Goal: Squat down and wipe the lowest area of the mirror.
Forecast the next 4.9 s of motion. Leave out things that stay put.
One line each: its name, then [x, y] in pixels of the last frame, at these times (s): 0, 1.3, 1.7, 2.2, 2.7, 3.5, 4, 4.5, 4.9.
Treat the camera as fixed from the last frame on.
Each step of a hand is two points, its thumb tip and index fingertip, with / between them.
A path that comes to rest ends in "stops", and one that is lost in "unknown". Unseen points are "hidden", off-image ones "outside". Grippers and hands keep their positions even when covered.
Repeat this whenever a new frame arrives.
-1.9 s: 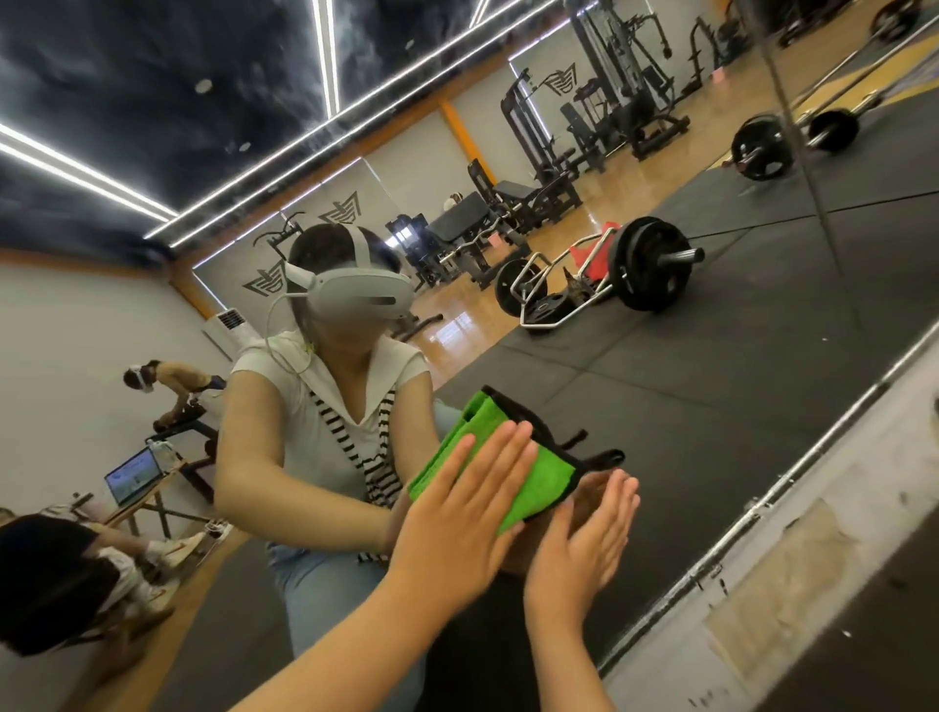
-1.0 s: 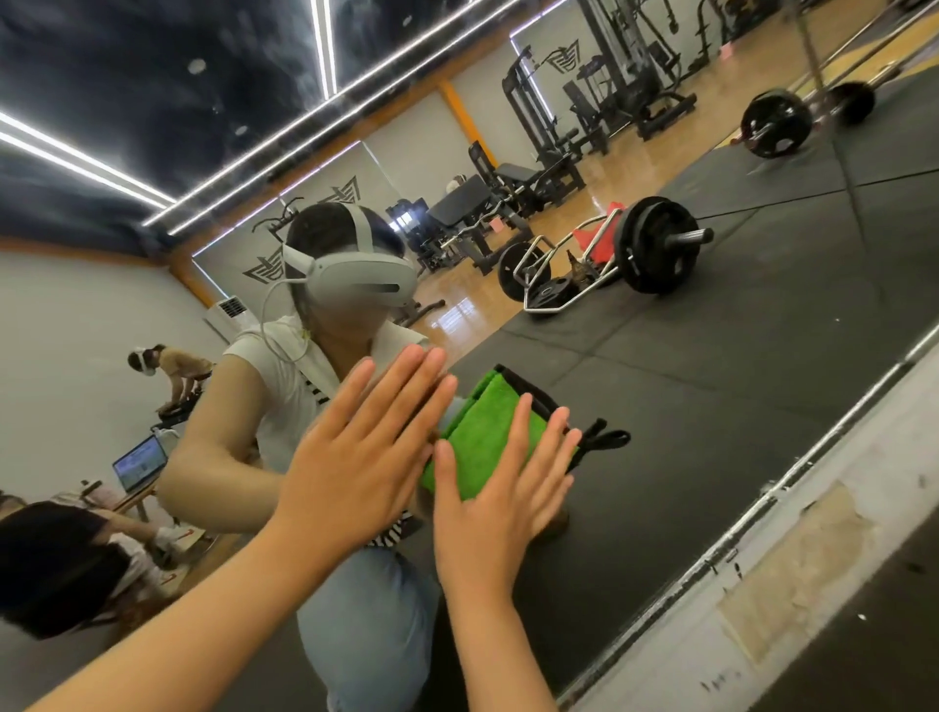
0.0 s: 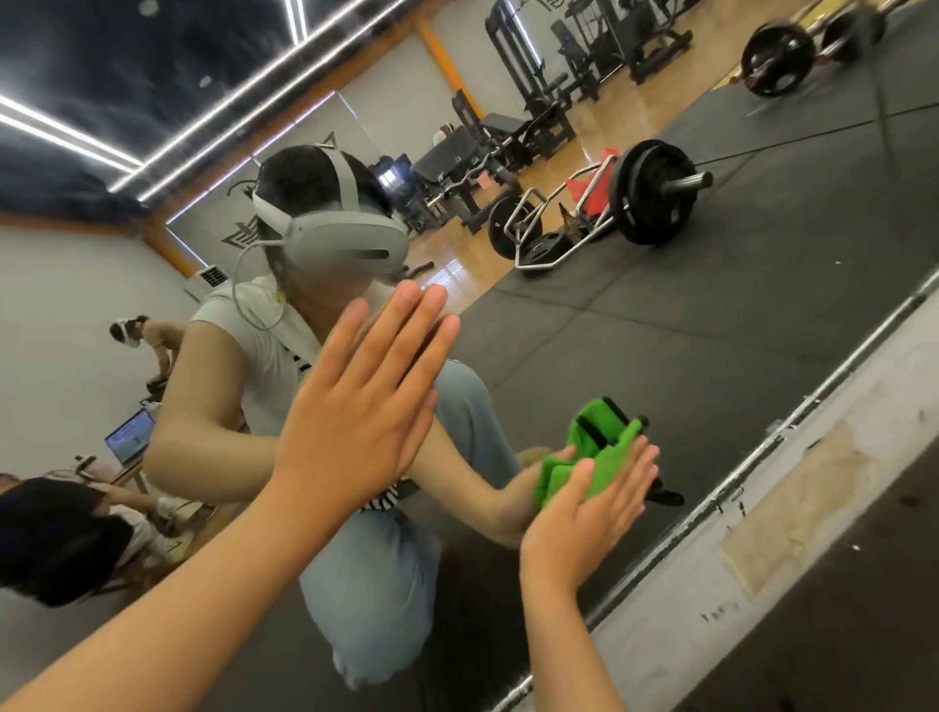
green cleaning cloth with black trim: [594, 462] [571, 567] [539, 587] [507, 571] [497, 501] [443, 433] [427, 369] [383, 370] [369, 378]
left hand: [426, 373]/[438, 300] [428, 374]/[441, 299] [429, 374]/[441, 298] [428, 374]/[443, 298] [428, 375]/[442, 299] [418, 369]/[430, 312] [337, 372]/[327, 288] [352, 380]/[342, 310] [329, 341]/[308, 344]
right hand: [593, 466]/[644, 444] [566, 566]/[616, 558] [537, 577]/[589, 574] [501, 572]/[559, 546] [490, 515]/[547, 474] [429, 449]/[479, 386] [411, 382]/[461, 318] [361, 392]/[411, 312] [366, 417]/[422, 330]

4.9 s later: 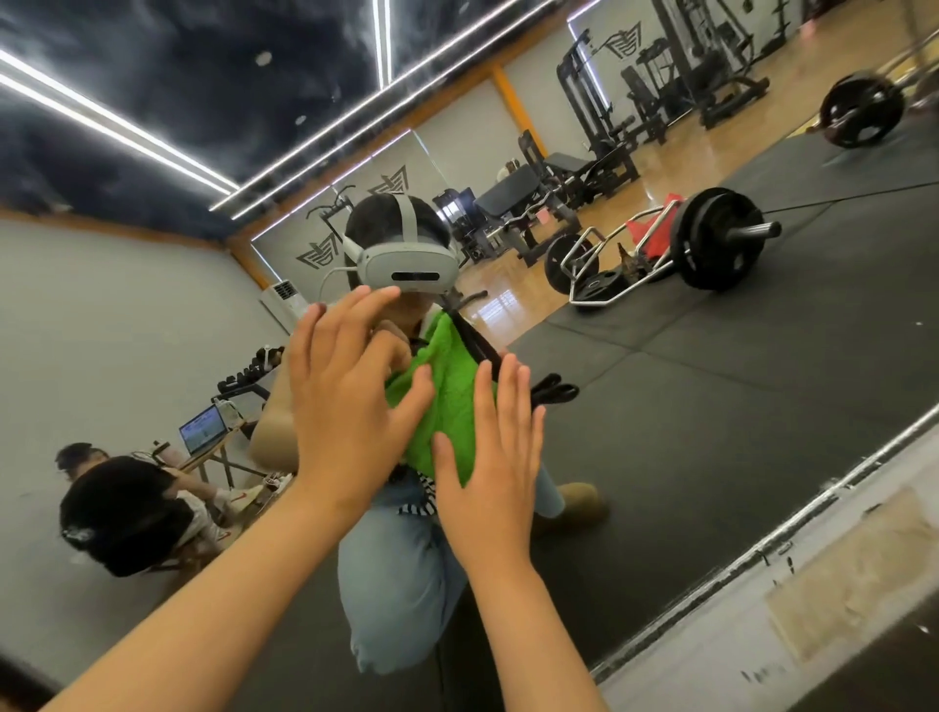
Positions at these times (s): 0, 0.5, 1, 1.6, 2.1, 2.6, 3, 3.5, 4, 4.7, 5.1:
green cleaning cloth with black trim: [448, 393] [449, 380] [447, 371] [464, 351] [389, 160] [384, 156] [310, 126] [268, 174] [344, 306] [328, 312] [337, 313]
left hand: [421, 360]/[403, 362] [475, 412]/[497, 354] [489, 410]/[512, 343] [506, 417]/[524, 334] [441, 212]/[440, 115] [399, 216]/[434, 132] [348, 187]/[364, 92] [335, 223]/[311, 122] [362, 364]/[382, 285] [353, 361]/[352, 271] [369, 359]/[355, 267]
right hand: [440, 427]/[495, 358] [459, 427]/[505, 360] [540, 446]/[599, 406] [540, 457]/[590, 420] stops

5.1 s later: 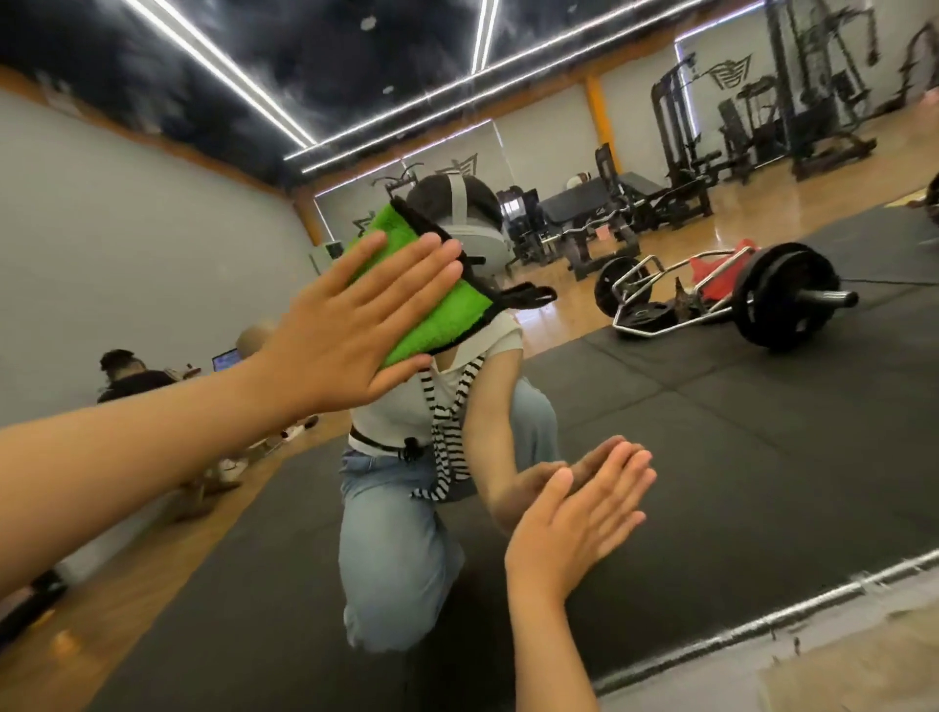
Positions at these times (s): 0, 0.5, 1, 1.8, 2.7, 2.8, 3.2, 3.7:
green cleaning cloth with black trim: [418, 289] [379, 223] [388, 297] [455, 442] [486, 483] [503, 515] [531, 551] [551, 593]
left hand: [438, 340]/[445, 249] [417, 274]/[386, 175] [421, 355]/[422, 260] [468, 489]/[498, 428] [509, 520]/[526, 462] [526, 558]/[552, 507] [552, 587]/[582, 545] [530, 584]/[566, 556]
right hand: [569, 471]/[635, 450] [571, 474]/[637, 452] [570, 475]/[633, 452] [568, 476]/[627, 445] [648, 528]/[673, 494] [658, 552]/[680, 522] [634, 576]/[677, 535] [574, 642]/[583, 617]

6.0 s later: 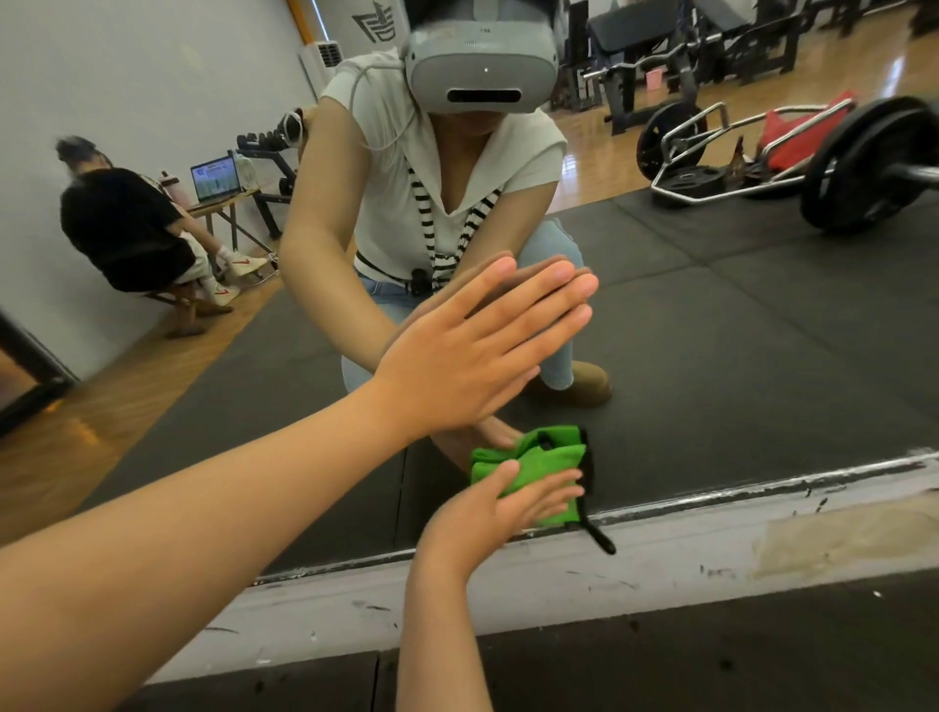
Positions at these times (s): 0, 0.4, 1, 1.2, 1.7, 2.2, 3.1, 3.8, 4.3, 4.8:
green cleaning cloth with black trim: hidden hidden [524, 427] [504, 366] [493, 333] [451, 246] [461, 186] outside outside outside
left hand: [535, 342]/[581, 284] [533, 341]/[582, 286] [487, 310]/[534, 247] [454, 273]/[491, 196] [454, 282]/[488, 207] [405, 202]/[402, 150] [477, 236]/[550, 167] [485, 80]/outside outside outside

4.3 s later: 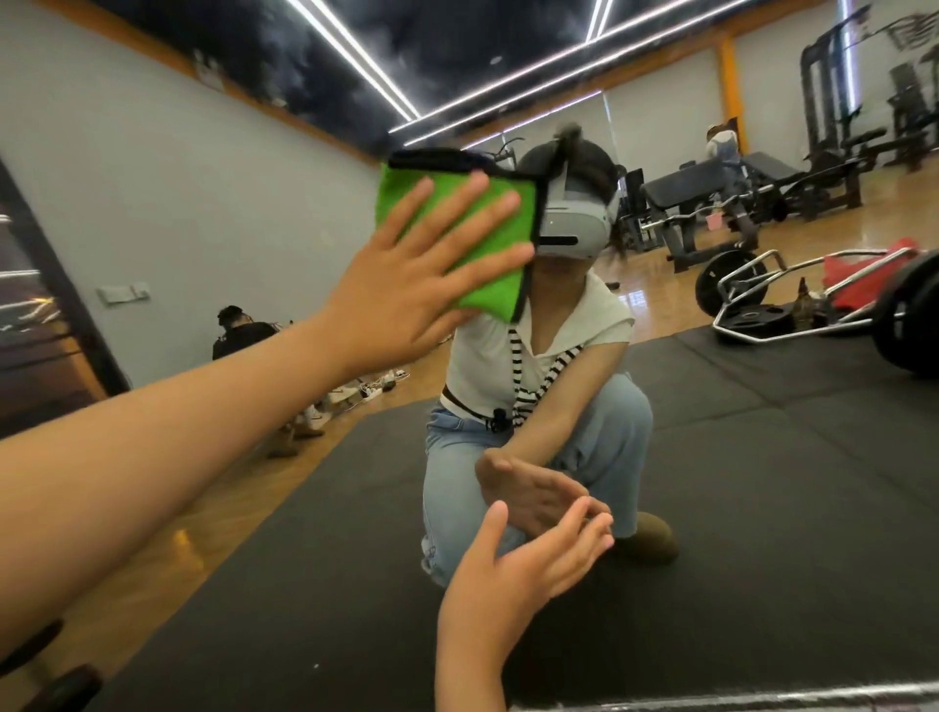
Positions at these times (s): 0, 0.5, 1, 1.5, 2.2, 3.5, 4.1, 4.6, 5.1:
green cleaning cloth with black trim: [458, 232] [417, 237] [367, 226] [383, 222] [385, 277] [458, 380] [449, 404] [452, 412] [495, 498]
left hand: [491, 293]/[525, 230] [452, 278]/[462, 203] [410, 272]/[399, 185] [443, 262]/[413, 169] [445, 314]/[426, 220] [511, 393]/[462, 337] [489, 418]/[417, 383] [447, 492]/[386, 458] [411, 534]/[356, 492]

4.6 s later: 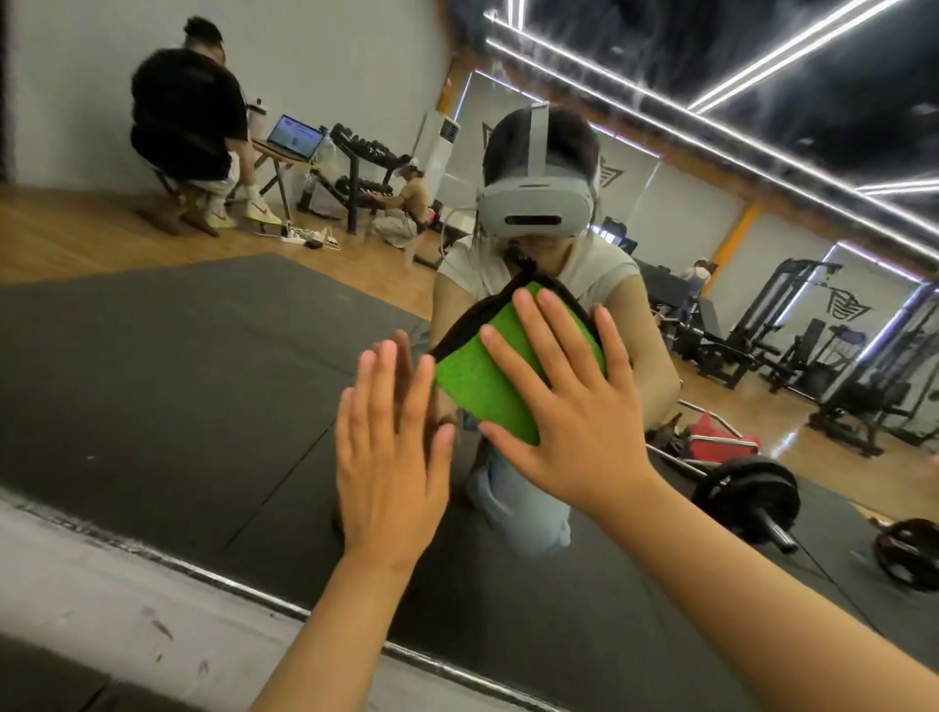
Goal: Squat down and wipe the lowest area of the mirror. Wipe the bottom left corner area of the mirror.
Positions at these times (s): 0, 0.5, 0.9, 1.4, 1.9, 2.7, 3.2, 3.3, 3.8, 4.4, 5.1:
green cleaning cloth with black trim: [514, 360] [477, 453] [446, 513] [422, 549] [410, 580] [408, 615] [334, 559] [319, 575] [304, 589] [345, 446] [375, 386]
left hand: [442, 420]/[412, 351] [375, 432]/[351, 359] [364, 442]/[339, 372] [292, 474]/[237, 416] [315, 454]/[238, 415] [312, 465]/[236, 414] [244, 455]/[165, 414] [252, 462]/[177, 419] [255, 467]/[178, 418] [245, 462]/[178, 418] [304, 415]/[225, 371]
right hand: [487, 401]/[495, 315] [479, 480]/[450, 418] [462, 537]/[413, 486] [440, 573]/[394, 527] [434, 598]/[389, 555] [432, 627]/[384, 591] [365, 582]/[319, 539] [351, 605]/[303, 560] [332, 610]/[272, 578] [371, 463]/[323, 417] [400, 410]/[360, 348]

